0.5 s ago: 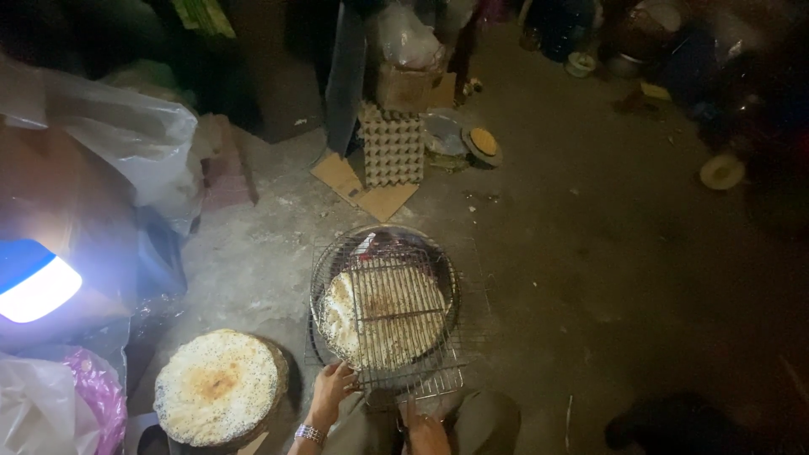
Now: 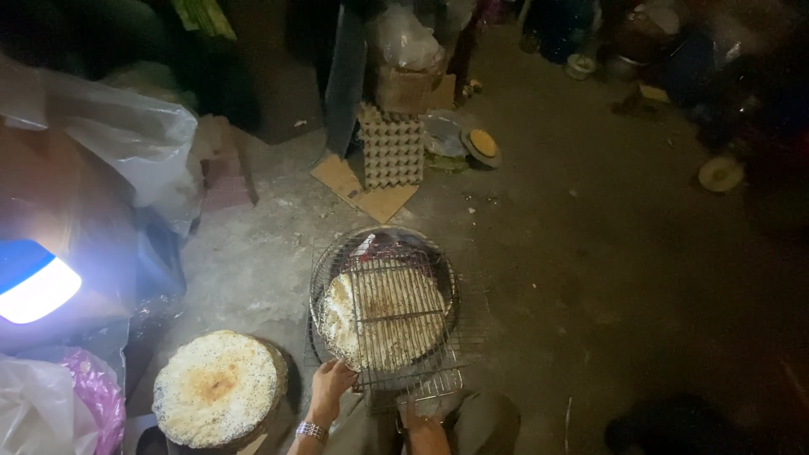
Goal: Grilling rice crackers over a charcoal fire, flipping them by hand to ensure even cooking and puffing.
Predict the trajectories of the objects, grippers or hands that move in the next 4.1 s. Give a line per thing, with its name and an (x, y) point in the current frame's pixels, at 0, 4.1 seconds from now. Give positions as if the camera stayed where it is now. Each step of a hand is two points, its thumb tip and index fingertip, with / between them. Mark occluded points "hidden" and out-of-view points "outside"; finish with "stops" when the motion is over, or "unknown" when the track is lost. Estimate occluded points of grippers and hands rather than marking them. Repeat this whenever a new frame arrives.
toasted white sesame rice cracker: (382, 316) (156, 428)
right hand: (415, 428)/(412, 393) outside

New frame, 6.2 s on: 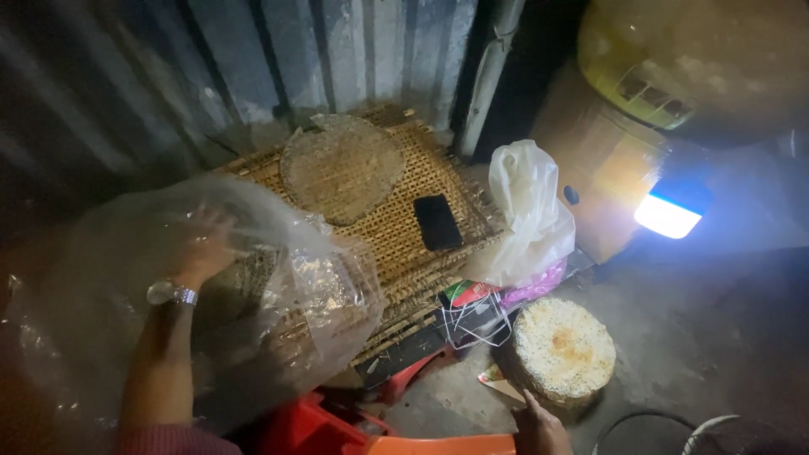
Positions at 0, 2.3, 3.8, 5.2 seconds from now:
toasted white sesame rice cracker: (565, 346) (565, 346) (565, 346) (609, 371)
translucent raw rice cracker: (247, 281) outside outside outside
left hand: (235, 253)/(234, 223) outside outside (672, 436)/(676, 432)
right hand: (515, 422)/(521, 393) outside outside outside

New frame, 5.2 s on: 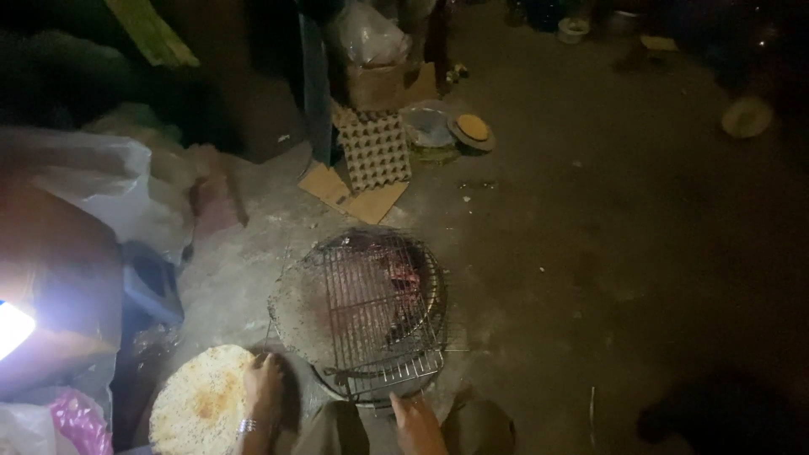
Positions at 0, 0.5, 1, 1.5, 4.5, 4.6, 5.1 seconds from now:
left hand: (272, 358)/(272, 351) (312, 397)/(313, 375) (315, 372)/(316, 356) (312, 365)/(309, 362) (289, 423)/(293, 401) (297, 382)/(302, 368) (305, 403)/(319, 363)

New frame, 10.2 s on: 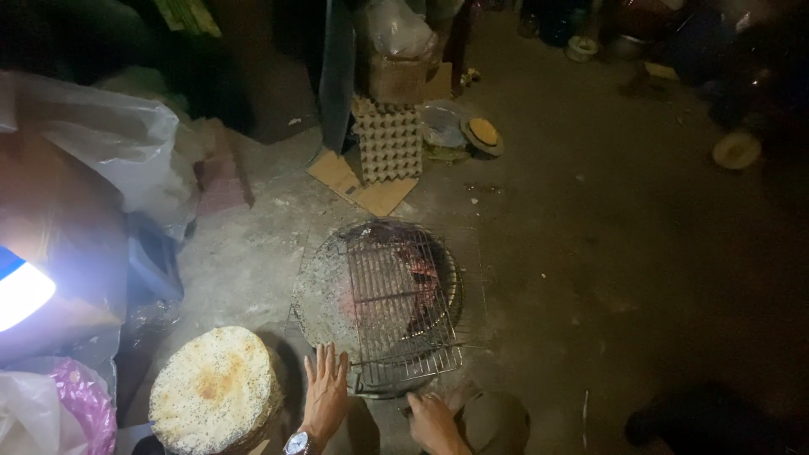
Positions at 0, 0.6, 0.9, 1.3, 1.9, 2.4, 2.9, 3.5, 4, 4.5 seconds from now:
translucent raw rice cracker: (354, 298) (354, 298) (354, 298) (354, 298) (354, 298) (349, 303) (353, 295) (385, 355) (371, 305) (379, 304)
rectangular wire grill rack: (397, 297) (397, 297) (397, 297) (397, 297) (397, 297) (393, 290) (397, 270) (399, 249) (389, 271) (399, 294)
left hand: (344, 395)/(345, 352) (334, 390)/(344, 352) (345, 395)/(344, 352) (338, 392)/(345, 352) (340, 385)/(342, 348) (357, 359)/(353, 328) (366, 337)/(364, 320) (322, 357)/(330, 342) (331, 335)/(336, 337) (344, 363)/(349, 359)
right hand: (417, 414)/(413, 407) (415, 414)/(411, 401) (417, 413)/(414, 406) (415, 413)/(411, 400) (415, 416)/(411, 407) (408, 398)/(410, 371) (419, 363)/(422, 330) (442, 288)/(448, 255) (411, 340)/(410, 304) (413, 403)/(408, 371)

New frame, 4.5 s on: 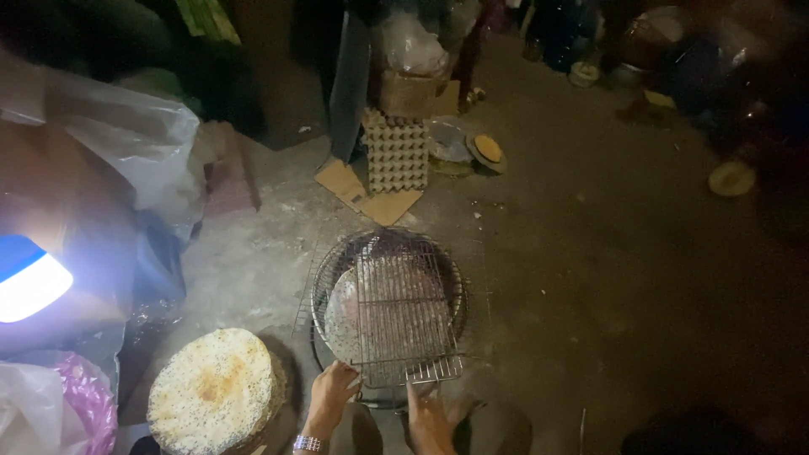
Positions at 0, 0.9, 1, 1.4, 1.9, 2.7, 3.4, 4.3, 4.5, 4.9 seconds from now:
left hand: (347, 370)/(353, 367) (343, 379)/(336, 350) (342, 381)/(338, 347) (345, 381)/(339, 343) (348, 377)/(341, 342) (346, 374)/(343, 339) (347, 373)/(344, 337) (348, 372)/(345, 336) (354, 372)/(345, 337) (353, 371)/(356, 345)

